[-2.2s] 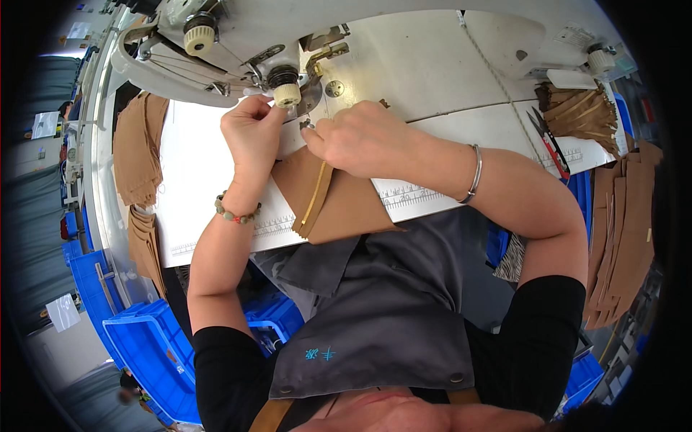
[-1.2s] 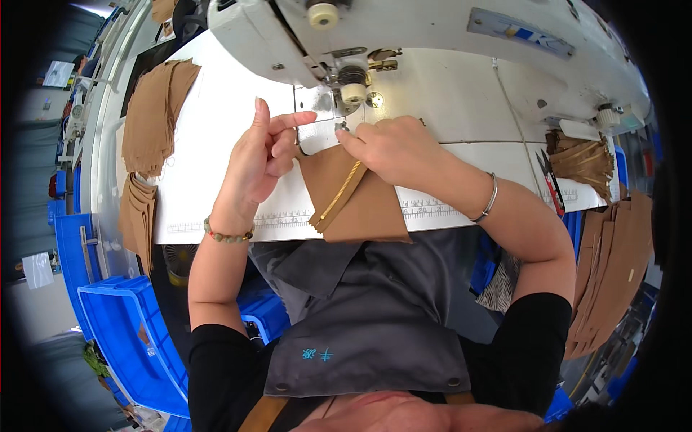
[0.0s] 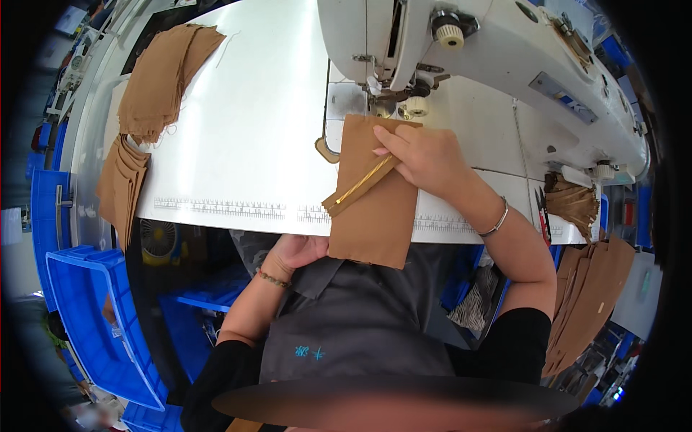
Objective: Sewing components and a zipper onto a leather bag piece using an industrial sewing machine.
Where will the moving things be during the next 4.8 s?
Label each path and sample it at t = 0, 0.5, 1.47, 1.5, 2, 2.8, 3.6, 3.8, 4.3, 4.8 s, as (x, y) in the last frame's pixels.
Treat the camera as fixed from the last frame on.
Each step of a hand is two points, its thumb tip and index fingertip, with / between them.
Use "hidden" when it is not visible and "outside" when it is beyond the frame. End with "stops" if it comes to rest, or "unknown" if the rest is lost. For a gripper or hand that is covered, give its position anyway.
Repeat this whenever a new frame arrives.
small brown rectangular fabric piece: (376, 195) (372, 198) (383, 194) (383, 193) (385, 191) (386, 190) (390, 195) (392, 195) (394, 188) (395, 176)
brown zipper with gold teeth: (386, 161) (383, 164) (396, 161) (396, 159) (412, 157) hidden (401, 186) (402, 187) (403, 180) (400, 176)
left hand: (299, 205)/(340, 205) (366, 247)/(375, 256) (352, 147)/(361, 142) (353, 147)/(362, 141) (350, 155)/(361, 130) (355, 162)/(365, 132) (363, 173)/(373, 125) (363, 175)/(375, 126) (365, 166)/(374, 118) (367, 153)/(370, 109)
right hand: (381, 154)/(380, 131) (376, 157)/(377, 132) (391, 149)/(388, 126) (392, 148)/(388, 125) (417, 144)/(387, 123) (401, 146)/(376, 126) (403, 146)/(386, 129) (406, 148)/(388, 129) (412, 140)/(386, 119) (407, 127)/(383, 110)

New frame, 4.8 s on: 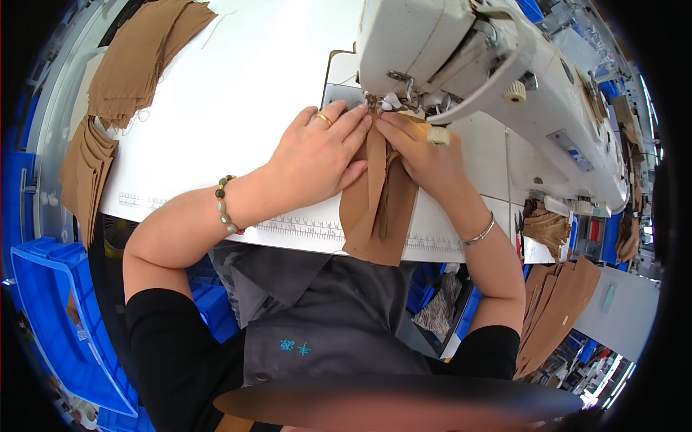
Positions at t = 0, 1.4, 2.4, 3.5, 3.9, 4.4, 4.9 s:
brown zipper with gold teeth: (387, 189) (384, 174) (416, 217) (374, 194) (372, 196) (373, 194) (368, 186)
left hand: (356, 162)/(367, 117) (319, 257)/(338, 238) (356, 193)/(364, 141) (346, 196)/(363, 143) (345, 196)/(360, 144) (346, 195)/(361, 140) (347, 187)/(363, 129)
right hand: (399, 139)/(378, 120) (368, 227)/(356, 201) (416, 226)/(409, 204) (380, 175)/(376, 158) (377, 175)/(378, 155) (378, 184)/(374, 152) (376, 182)/(375, 140)

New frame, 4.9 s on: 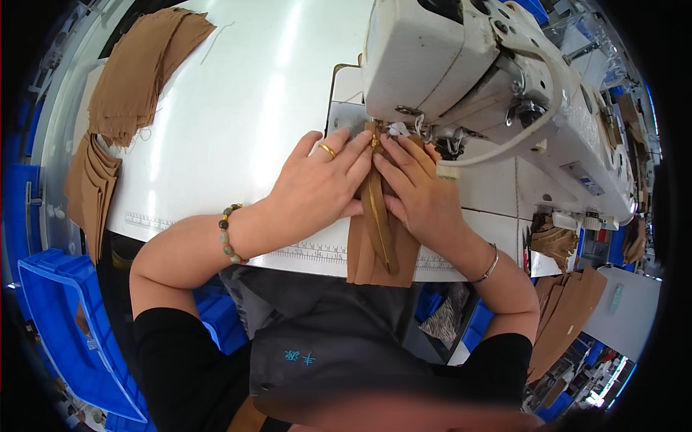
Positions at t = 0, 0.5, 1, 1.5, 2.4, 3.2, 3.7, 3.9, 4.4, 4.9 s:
small brown rectangular fabric piece: (388, 213) (391, 217) (396, 213) (398, 212) (401, 203) (399, 206) (394, 213) (391, 214) (402, 204) (399, 208)
left hand: (353, 205)/(369, 147) (354, 214)/(371, 156) (360, 208)/(376, 152) (360, 200)/(377, 146) (348, 244)/(370, 209) (347, 248)/(368, 211) (358, 256)/(369, 214) (354, 267)/(367, 231) (264, 262)/(256, 238) (100, 195)/(92, 187)
right hand: (382, 199)/(381, 157) (388, 211)/(381, 168) (389, 204)/(386, 164) (392, 198)/(388, 160) (364, 275)/(359, 262) (364, 293)/(370, 276) (374, 200)/(372, 155) (373, 204)/(371, 156) (374, 220)/(377, 153) (375, 215)/(380, 151)

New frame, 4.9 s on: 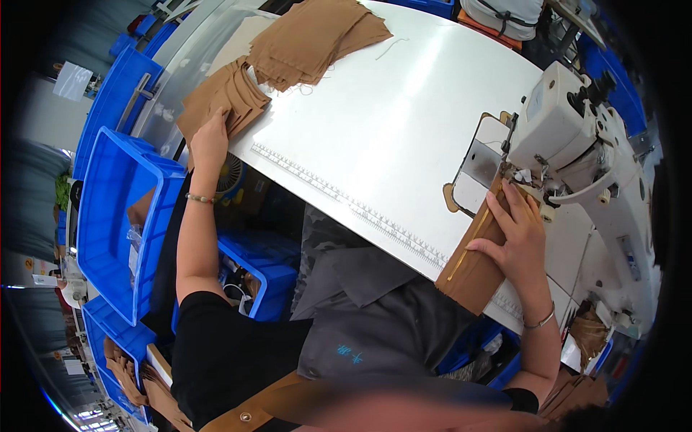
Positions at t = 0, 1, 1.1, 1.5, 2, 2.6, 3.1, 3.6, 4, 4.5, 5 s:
brown zipper with gold teeth: (476, 232) (474, 223) (474, 222) (473, 218) hidden hidden hidden hidden hidden (469, 233) (471, 233)
large brown panel with slot: (214, 106) (455, 212) (437, 209) (413, 225) (467, 255) (459, 249) (461, 244) (460, 236) (455, 222) (453, 215) (457, 212)
left hand: (226, 119)/(221, 109) (417, 220)/(433, 190) (446, 157)/(448, 136) (435, 159)/(426, 141) (479, 210)/(487, 178) (461, 256)/(501, 226) (474, 251)/(503, 203) (474, 210)/(495, 187) (478, 191)/(490, 170) (482, 170)/(490, 149) (472, 197)/(490, 174)
right hand: (469, 246)/(493, 195) (470, 237)/(487, 195) (472, 237)/(488, 197) (462, 241)/(485, 197) (481, 231)/(487, 198) (472, 239)/(480, 197) (471, 241)/(480, 201) (472, 241)/(484, 209) (476, 242)/(485, 211) (477, 237)/(485, 205) (481, 239)/(485, 204)

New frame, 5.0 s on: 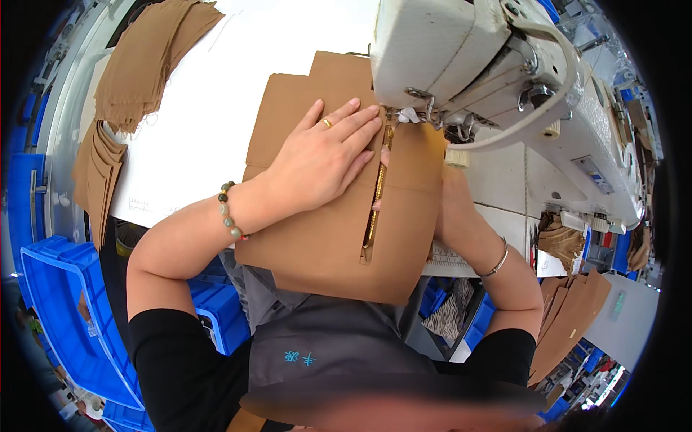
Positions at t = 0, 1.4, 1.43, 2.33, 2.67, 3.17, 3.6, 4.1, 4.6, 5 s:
small brown rectangular fabric piece: hidden hidden hidden hidden hidden (419, 256) (443, 222) stops
left hand: (364, 154)/(377, 120) (361, 160)/(381, 133) (361, 160)/(381, 133) (368, 156)/(380, 134) (370, 156)/(382, 134) (372, 176)/(381, 135) (372, 178)/(378, 136) (374, 176)/(379, 132) (378, 175)/(385, 130) (376, 174)/(384, 128)
right hand: (393, 194)/(384, 154) (390, 201)/(383, 153) (390, 201)/(383, 153) (395, 193)/(387, 153) (405, 201)/(397, 175) (402, 183)/(414, 158) (390, 198)/(395, 148) (496, 195)/(505, 178) (644, 222)/(641, 215) (628, 225)/(626, 210)

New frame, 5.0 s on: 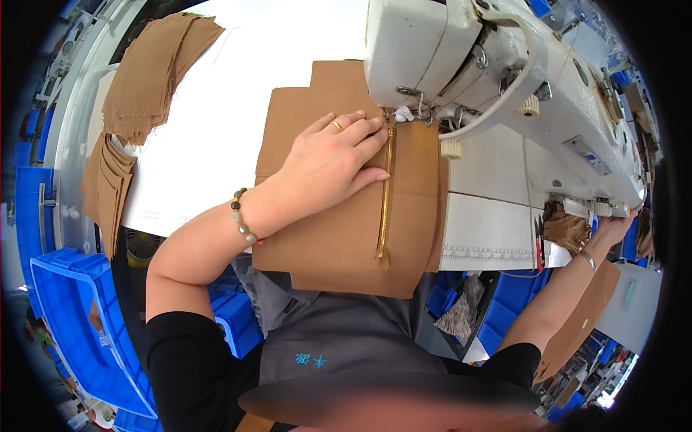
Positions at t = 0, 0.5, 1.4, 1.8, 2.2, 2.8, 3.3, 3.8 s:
small brown rectangular fabric piece: (442, 211) (442, 211) (442, 211) (442, 211) (442, 211) (442, 211) (442, 211) (445, 243)
large brown panel with slot: (350, 184) (351, 182) (351, 181) (351, 184) (350, 189) (346, 199) (349, 189) (348, 186)
left hand: (380, 174)/(384, 129) (381, 174)/(385, 130) (380, 172)/(381, 132) (376, 178)/(385, 148) (370, 174)/(386, 146) (364, 175)/(377, 146) (369, 174)/(383, 148) (373, 175)/(373, 141)
right hand: (632, 209)/(630, 194) (631, 236)/(637, 239) (464, 114)/(459, 110) (406, 160)/(405, 145) (396, 160)/(396, 147) stops

